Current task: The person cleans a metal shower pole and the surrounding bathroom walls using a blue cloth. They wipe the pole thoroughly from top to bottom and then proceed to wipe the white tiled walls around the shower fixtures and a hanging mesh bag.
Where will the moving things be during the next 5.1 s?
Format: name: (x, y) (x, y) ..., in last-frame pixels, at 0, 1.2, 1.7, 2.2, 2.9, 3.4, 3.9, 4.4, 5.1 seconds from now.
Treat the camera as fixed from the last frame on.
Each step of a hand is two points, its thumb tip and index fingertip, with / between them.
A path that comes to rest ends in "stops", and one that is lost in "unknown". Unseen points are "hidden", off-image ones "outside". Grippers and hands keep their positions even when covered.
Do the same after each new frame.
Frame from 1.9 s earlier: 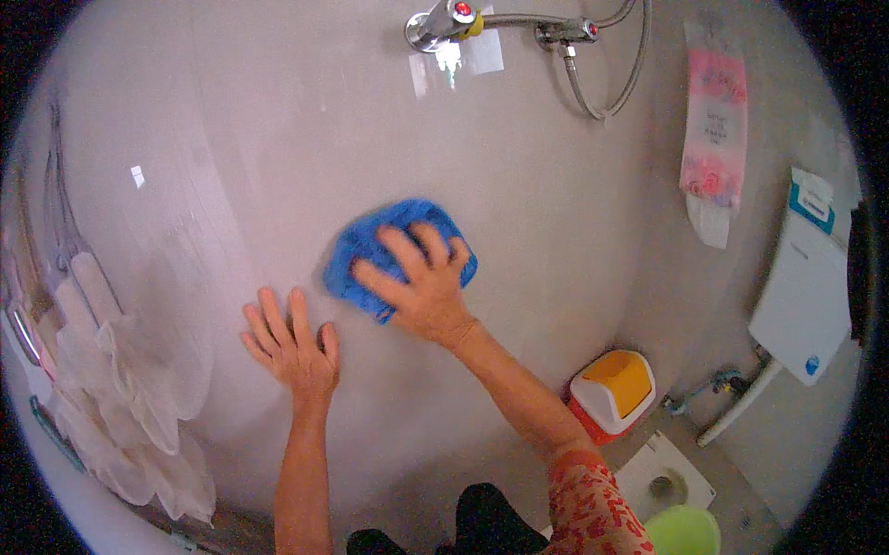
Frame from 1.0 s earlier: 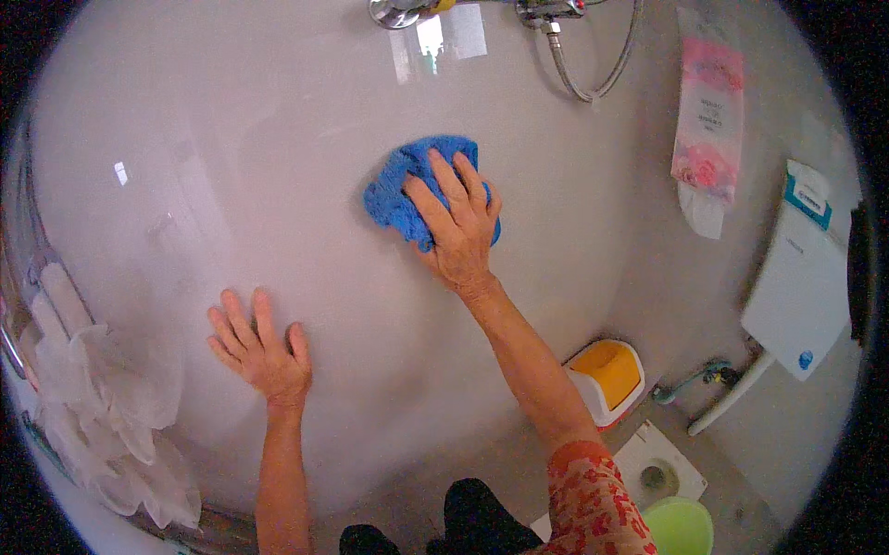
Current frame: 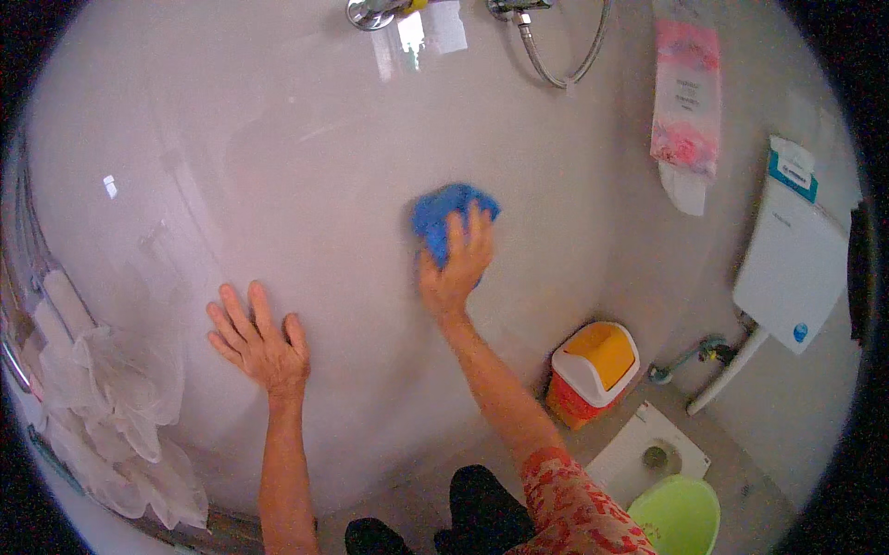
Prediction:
blue cleaning cloth: (453, 222) (509, 227) (332, 349) (421, 205) (449, 290) (417, 312) (527, 295) (377, 333) (555, 250)
left hand: (286, 313)/(252, 284) (283, 314)/(249, 283) (302, 342)/(254, 300) (273, 373)/(221, 351) stops
right hand: (419, 244)/(451, 213) (481, 240)/(514, 222) (318, 380)/(301, 372) (410, 236)/(414, 200) (420, 304)/(451, 283) (413, 330)/(405, 316) (513, 298)/(544, 291) (370, 353)/(356, 341) (545, 253)/(568, 244)

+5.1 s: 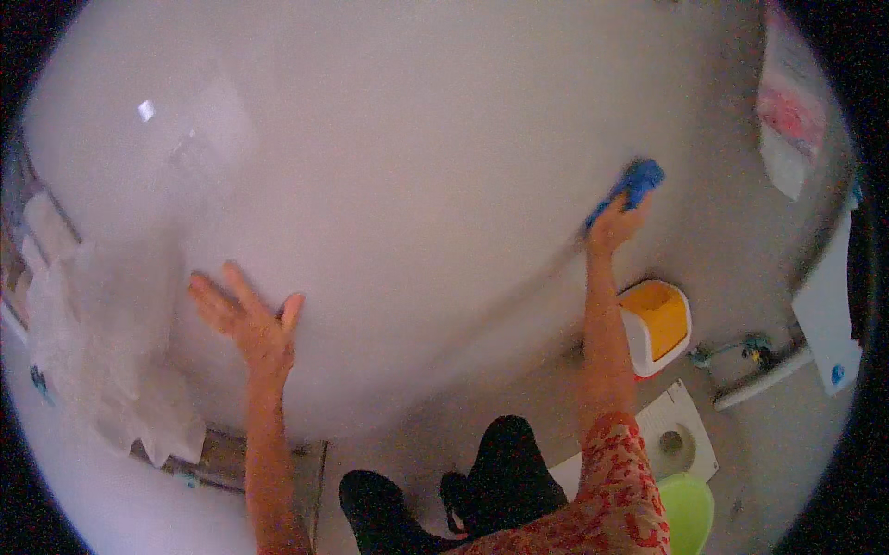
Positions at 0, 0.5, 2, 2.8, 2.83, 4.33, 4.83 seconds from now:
blue cleaning cloth: (629, 190) (542, 220) (443, 287) (377, 265) (372, 264) (318, 358) (340, 411)
left hand: (298, 295)/(229, 265) (353, 293)/(293, 258) (326, 368)/(275, 343) (316, 384)/(276, 366) (317, 387)/(278, 370) (345, 429)/(333, 413) (354, 472)/(341, 456)
right hand: (618, 191)/(644, 187) (512, 237)/(548, 219) (410, 300)/(445, 287) (369, 286)/(362, 271) (364, 286)/(358, 273) (327, 367)/(309, 371) (347, 418)/(326, 417)

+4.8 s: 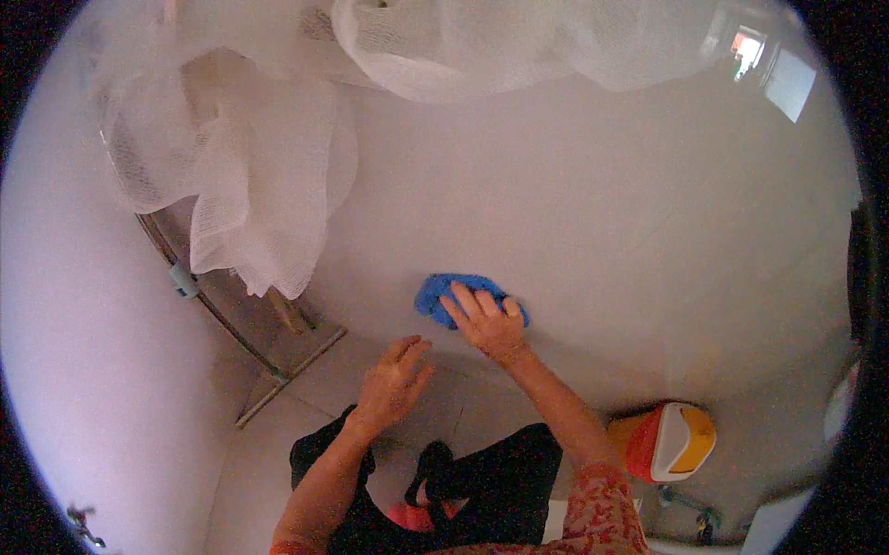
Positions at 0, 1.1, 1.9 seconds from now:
blue cleaning cloth: (465, 298) (437, 331) (602, 216)
left hand: (428, 370)/(426, 345) (432, 403)/(425, 379) (433, 378)/(432, 358)
right hand: (464, 311)/(447, 295) (441, 344)/(421, 333) (579, 226)/(589, 211)

